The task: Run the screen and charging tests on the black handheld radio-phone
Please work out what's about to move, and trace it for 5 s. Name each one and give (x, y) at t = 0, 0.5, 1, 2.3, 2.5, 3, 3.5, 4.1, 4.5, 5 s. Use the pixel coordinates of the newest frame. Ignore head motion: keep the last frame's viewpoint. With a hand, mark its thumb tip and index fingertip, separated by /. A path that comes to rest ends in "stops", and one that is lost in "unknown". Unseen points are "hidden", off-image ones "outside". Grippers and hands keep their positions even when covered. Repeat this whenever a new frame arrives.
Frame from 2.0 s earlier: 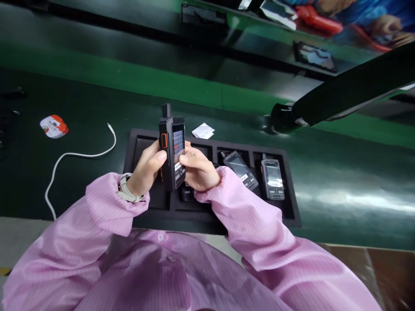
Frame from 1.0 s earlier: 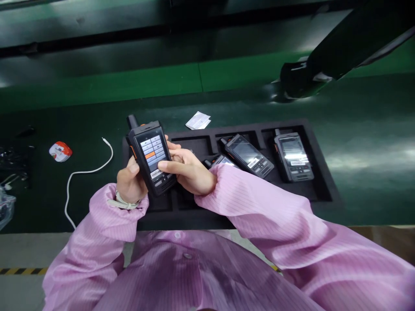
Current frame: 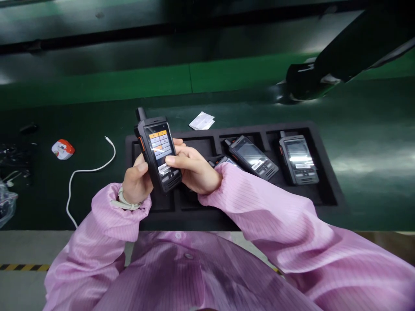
black handheld radio-phone: (160, 155) (154, 163) (153, 162) (154, 161) (156, 160) (158, 152) stops
left hand: (150, 157)/(167, 135) (136, 154)/(159, 144) (135, 151)/(159, 138) (132, 156)/(135, 148) (135, 153)/(137, 149) (139, 118)/(137, 126) (135, 127)/(142, 128) (134, 126)/(140, 126) (137, 126)/(139, 127) (131, 135)/(131, 122)
right hand: (163, 159)/(155, 163) (157, 168)/(150, 164) (153, 169)/(150, 167) (158, 169)/(153, 154) (160, 169)/(154, 155) (160, 161)/(157, 150) (156, 167)/(155, 157) (156, 166)/(155, 156) (157, 162)/(156, 153) (157, 166)/(157, 154)

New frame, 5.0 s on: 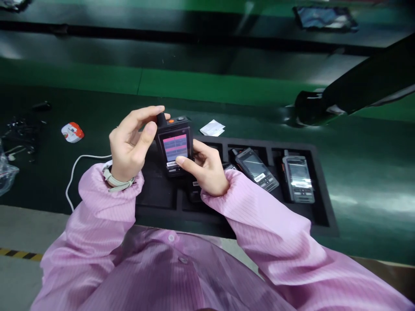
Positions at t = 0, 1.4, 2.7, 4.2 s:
black handheld radio-phone: (175, 148) (191, 130) stops
left hand: (156, 122)/(156, 111) (192, 157)/(182, 108) (196, 160)/(185, 108) (194, 159)/(186, 113)
right hand: (172, 158)/(171, 148) (187, 142)/(190, 136) stops

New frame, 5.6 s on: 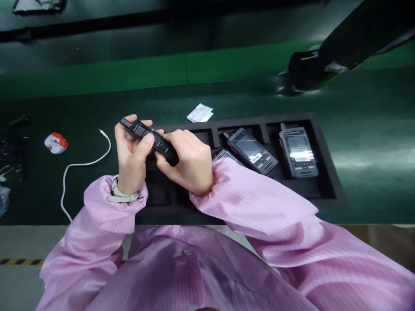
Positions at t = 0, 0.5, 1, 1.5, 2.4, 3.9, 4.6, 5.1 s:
black handheld radio-phone: (156, 143) (157, 141) (158, 141) (156, 141) (153, 139) (155, 137) (157, 135) (159, 133)
left hand: (149, 136)/(136, 119) (160, 140)/(143, 125) (162, 139)/(145, 120) (166, 148)/(137, 113) (166, 151)/(124, 102) (149, 131)/(155, 119) (156, 135)/(157, 117) (141, 123)/(162, 128)
right hand: (161, 148)/(160, 145) (161, 153)/(163, 151) (161, 154)/(165, 152) (161, 156)/(166, 155) (152, 152)/(162, 146) (152, 150)/(157, 138) (155, 146)/(158, 136) (155, 143)/(160, 136)

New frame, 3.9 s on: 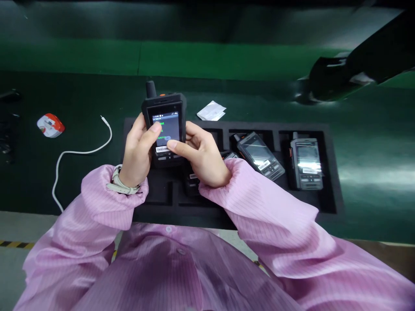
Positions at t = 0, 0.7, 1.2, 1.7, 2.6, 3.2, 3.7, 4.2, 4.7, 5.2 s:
black handheld radio-phone: (165, 130) (168, 127) (170, 126) (167, 128) (35, 213) (12, 254) (41, 236) (28, 251) (29, 262) (36, 255)
white charging cable: (71, 152) (71, 152) (71, 152) (71, 152) (90, 159) (65, 181) (51, 290) (62, 291) (65, 288) (70, 283)
left hand: (160, 122)/(167, 109) (167, 128)/(169, 106) (151, 112)/(173, 120) (148, 113)/(172, 123) outside/(35, 196) outside (5, 231)/(36, 225) outside/(41, 231) outside/(49, 234) outside/(51, 230)
right hand: (162, 144)/(166, 131) (166, 140)/(168, 129) (167, 136)/(170, 129) (161, 139)/(169, 131) (101, 137)/(110, 132) (73, 140)/(73, 142) (50, 270)/(65, 268) (60, 263)/(81, 265) (75, 255)/(93, 251) (78, 250)/(94, 248)

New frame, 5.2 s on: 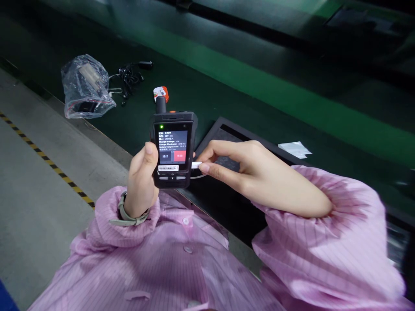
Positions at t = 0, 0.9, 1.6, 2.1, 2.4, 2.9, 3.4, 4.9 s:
black handheld radio-phone: (174, 150) (176, 149) (167, 146) (165, 148) (165, 151) (140, 144) (161, 155) (229, 146)
white charging cable: (196, 177) (199, 169) (193, 178) (187, 177) (187, 177) (189, 166) (198, 110) (183, 114)
left hand: (150, 133)/(176, 144) (156, 134)/(174, 146) (144, 127)/(172, 142) (141, 128)/(172, 144) (144, 131)/(172, 141) (117, 131)/(154, 133) (143, 135)/(171, 142) (223, 128)/(234, 140)
right hand: (197, 165)/(200, 172) (197, 163)/(187, 144) (193, 165)/(195, 169) (190, 166)/(184, 163) (190, 167)/(184, 168) (210, 118)/(204, 105) (228, 70)/(228, 58) (243, 153)/(239, 146)

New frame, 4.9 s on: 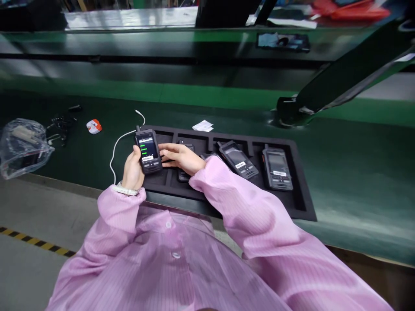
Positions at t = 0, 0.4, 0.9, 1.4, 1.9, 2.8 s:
black handheld radio-phone: (149, 151) (152, 151) (149, 151) (147, 153) (146, 156) (156, 164)
left hand: (137, 141)/(151, 146) (143, 140)/(153, 146) (135, 140)/(154, 144) (135, 143)/(152, 146) (135, 148)/(150, 146) (147, 150)/(158, 159)
right hand: (159, 152)/(157, 148) (158, 157)/(159, 148) (160, 157)/(155, 144) (164, 164)/(155, 144) (166, 169)/(158, 150) (166, 155)/(170, 152)

